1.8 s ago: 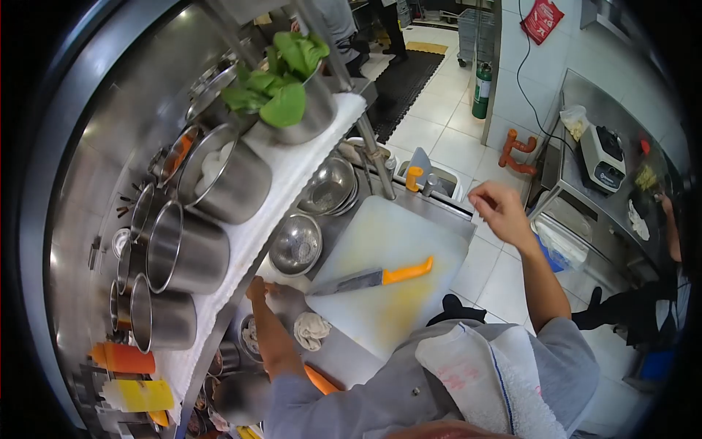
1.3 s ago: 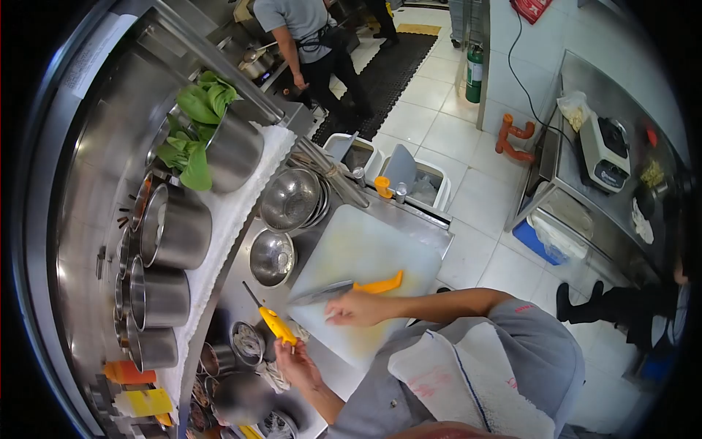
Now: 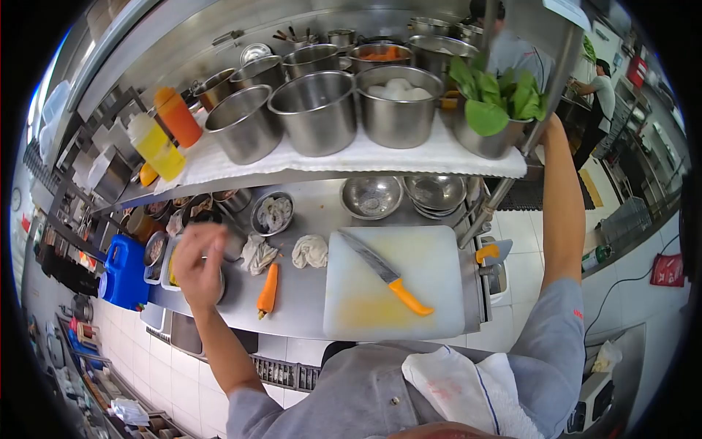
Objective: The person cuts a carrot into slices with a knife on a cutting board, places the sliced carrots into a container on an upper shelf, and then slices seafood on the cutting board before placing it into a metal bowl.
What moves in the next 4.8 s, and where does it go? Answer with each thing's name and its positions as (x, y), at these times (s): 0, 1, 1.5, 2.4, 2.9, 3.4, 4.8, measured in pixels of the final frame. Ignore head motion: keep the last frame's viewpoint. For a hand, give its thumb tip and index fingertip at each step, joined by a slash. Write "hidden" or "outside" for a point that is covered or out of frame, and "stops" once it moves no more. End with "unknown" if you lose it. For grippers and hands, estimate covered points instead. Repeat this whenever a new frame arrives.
carrot: (268, 290) (268, 290) (268, 290) (268, 290) (268, 290) (265, 305) hidden
left hand: (220, 239)/(221, 231) (244, 85)/(244, 84) unknown
right hand: (515, 97)/(509, 92) (313, 70)/(316, 64) unknown

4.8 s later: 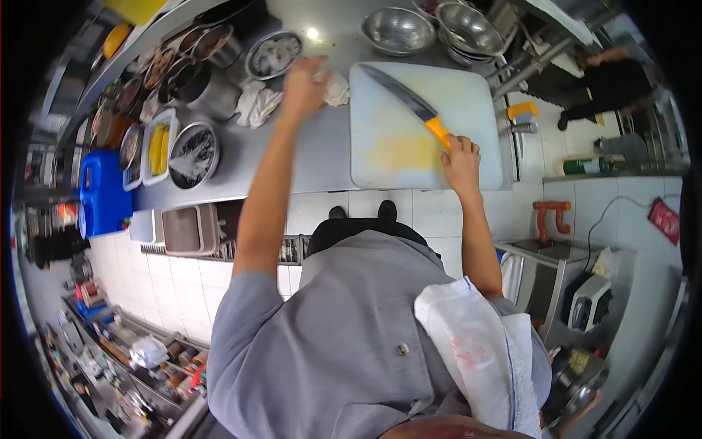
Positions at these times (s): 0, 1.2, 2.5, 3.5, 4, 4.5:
large chef's knife with orange handle: (419, 108) (409, 103) (417, 114) (418, 127) (229, 124) (237, 138)
crumpled off-white wiping cloth: (332, 89) (237, 153) (242, 125) (233, 156) (248, 158) (270, 146)
metal bowl of raw shrimp: (273, 55) (275, 55) (309, 89) stops
raw shrimp: hidden hidden (321, 77) (373, 128) stops
left hand: (325, 72)/(321, 60) (257, 167)/(249, 152) (323, 67)/(329, 61) (245, 175)/(242, 157) (258, 171)/(243, 161) (272, 149)/(265, 136)
right hand: (445, 154)/(449, 136) (300, 53)/(302, 56) (429, 134)/(429, 128) (434, 150)/(428, 143) (289, 153)/(267, 141) (304, 168)/(297, 163)

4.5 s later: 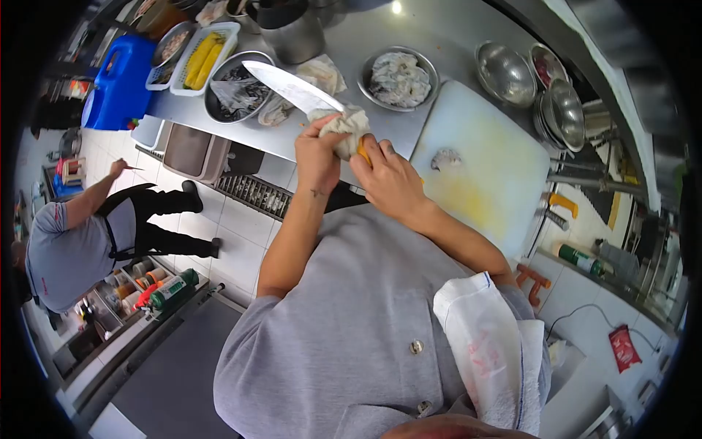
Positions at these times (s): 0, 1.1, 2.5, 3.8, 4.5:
large chef's knife with orange handle: (313, 101) (456, 206) (453, 189) hidden (516, 233)
crumpled off-white wiping cloth: (346, 130) (363, 122) stops
steel mixing bowl: (506, 74) hidden hidden (513, 73) (515, 124)
raw shrimp: (446, 160) (452, 160) (452, 161) (441, 159) (463, 133)
left hand: (346, 132)/(342, 113) (439, 161)/(434, 145) (442, 156)/(446, 148) (444, 165)/(452, 157) (468, 142)/(476, 131)
right hand: (371, 171)/(368, 165) (444, 247)/(454, 246) (432, 228)/(444, 225) (521, 106)/(535, 97) (508, 160)/(513, 153)

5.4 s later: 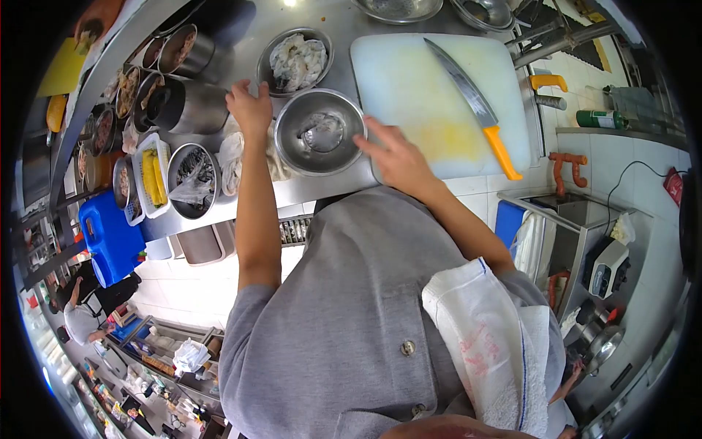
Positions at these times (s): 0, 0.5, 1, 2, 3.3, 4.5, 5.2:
large chef's knife with orange handle: (478, 105) (481, 109) (483, 158) (457, 172) (478, 161) (459, 167) (495, 169)
raw shrimp: hidden hidden hidden hidden hidden (431, 130) (453, 131)
left hand: (265, 82)/(253, 81) (310, 72)/(299, 63) (420, 136)/(423, 118) (417, 129)/(415, 118) (331, 68)/(314, 65) (424, 141)/(427, 135) (443, 141)/(447, 130)
right hand: (383, 156)/(368, 141) (488, 133)/(498, 115) (482, 184)/(489, 177) (468, 219)/(474, 211) (479, 190)/(486, 193) (476, 209)/(481, 202) (493, 202)/(500, 203)

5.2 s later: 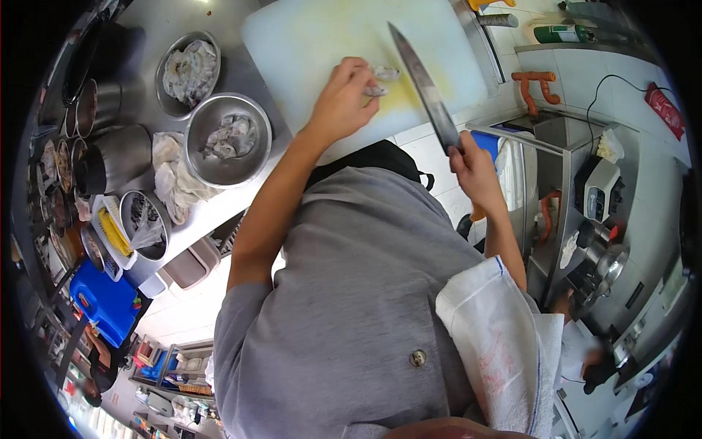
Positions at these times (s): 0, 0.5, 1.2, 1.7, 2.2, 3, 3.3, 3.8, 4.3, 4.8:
large chef's knife with orange handle: (439, 115) (453, 120) (433, 136) (442, 134) (417, 90) (401, 101) (403, 107) (414, 104) (400, 123) (387, 115)
raw shrimp: (380, 82) (357, 50) hidden hidden hidden hidden hidden hidden hidden hidden
left hand: (371, 97)/(371, 83) (360, 62)/(364, 44) (309, 105)/(305, 94) (353, 96)/(349, 93) (221, 281)/(212, 276) (186, 77)/(176, 68) (192, 83)/(180, 80) (331, 79)/(334, 62) (340, 95)/(340, 87) (335, 96)/(332, 85)
right hand: (449, 151)/(458, 150) (457, 147)/(465, 151) (444, 164)/(449, 169) (448, 163)/(454, 167) (432, 121)/(435, 120) (420, 135)/(428, 137) (417, 141)/(425, 145) (425, 140)/(434, 141) (442, 173)/(448, 169) (425, 157)/(427, 150)

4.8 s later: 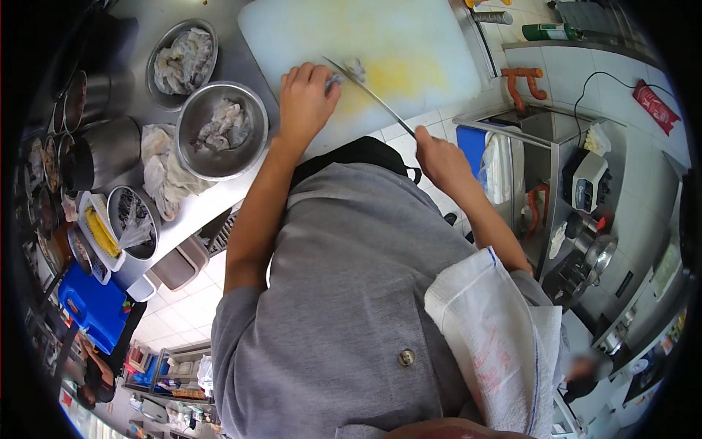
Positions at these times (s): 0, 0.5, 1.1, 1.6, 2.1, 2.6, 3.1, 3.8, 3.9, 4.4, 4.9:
large chef's knife with orange handle: (384, 105) (431, 110) (444, 89) (425, 89) (424, 104) (406, 122) (400, 117) (439, 97) (440, 91) (434, 83) (426, 89)
raw shrimp: (347, 74) (374, 63) (250, 115) hidden hidden hidden hidden hidden hidden hidden hidden
raw shrimp: hidden hidden hidden hidden (364, 78) (365, 81) (326, 75) (274, 95) (265, 99) (223, 121) hidden
left hand: (333, 86)/(331, 74) (375, 69)/(365, 48) (261, 114)/(251, 94) (203, 47)/(183, 42) (354, 82)/(354, 68) (357, 93)/(357, 84) (331, 81)/(325, 70) (376, 87)/(379, 71) (384, 89)/(389, 76) (232, 117)/(221, 99) (210, 48)/(199, 42)
right hand: (421, 148)/(423, 140) (439, 141)/(448, 140) (448, 121)/(452, 126) (433, 121)/(440, 129) (436, 138)/(445, 138) (442, 166)/(447, 162) (433, 155)/(440, 152) (443, 128)/(451, 133) (443, 122)/(450, 128) (438, 114)/(443, 121) (433, 125)/(442, 131)

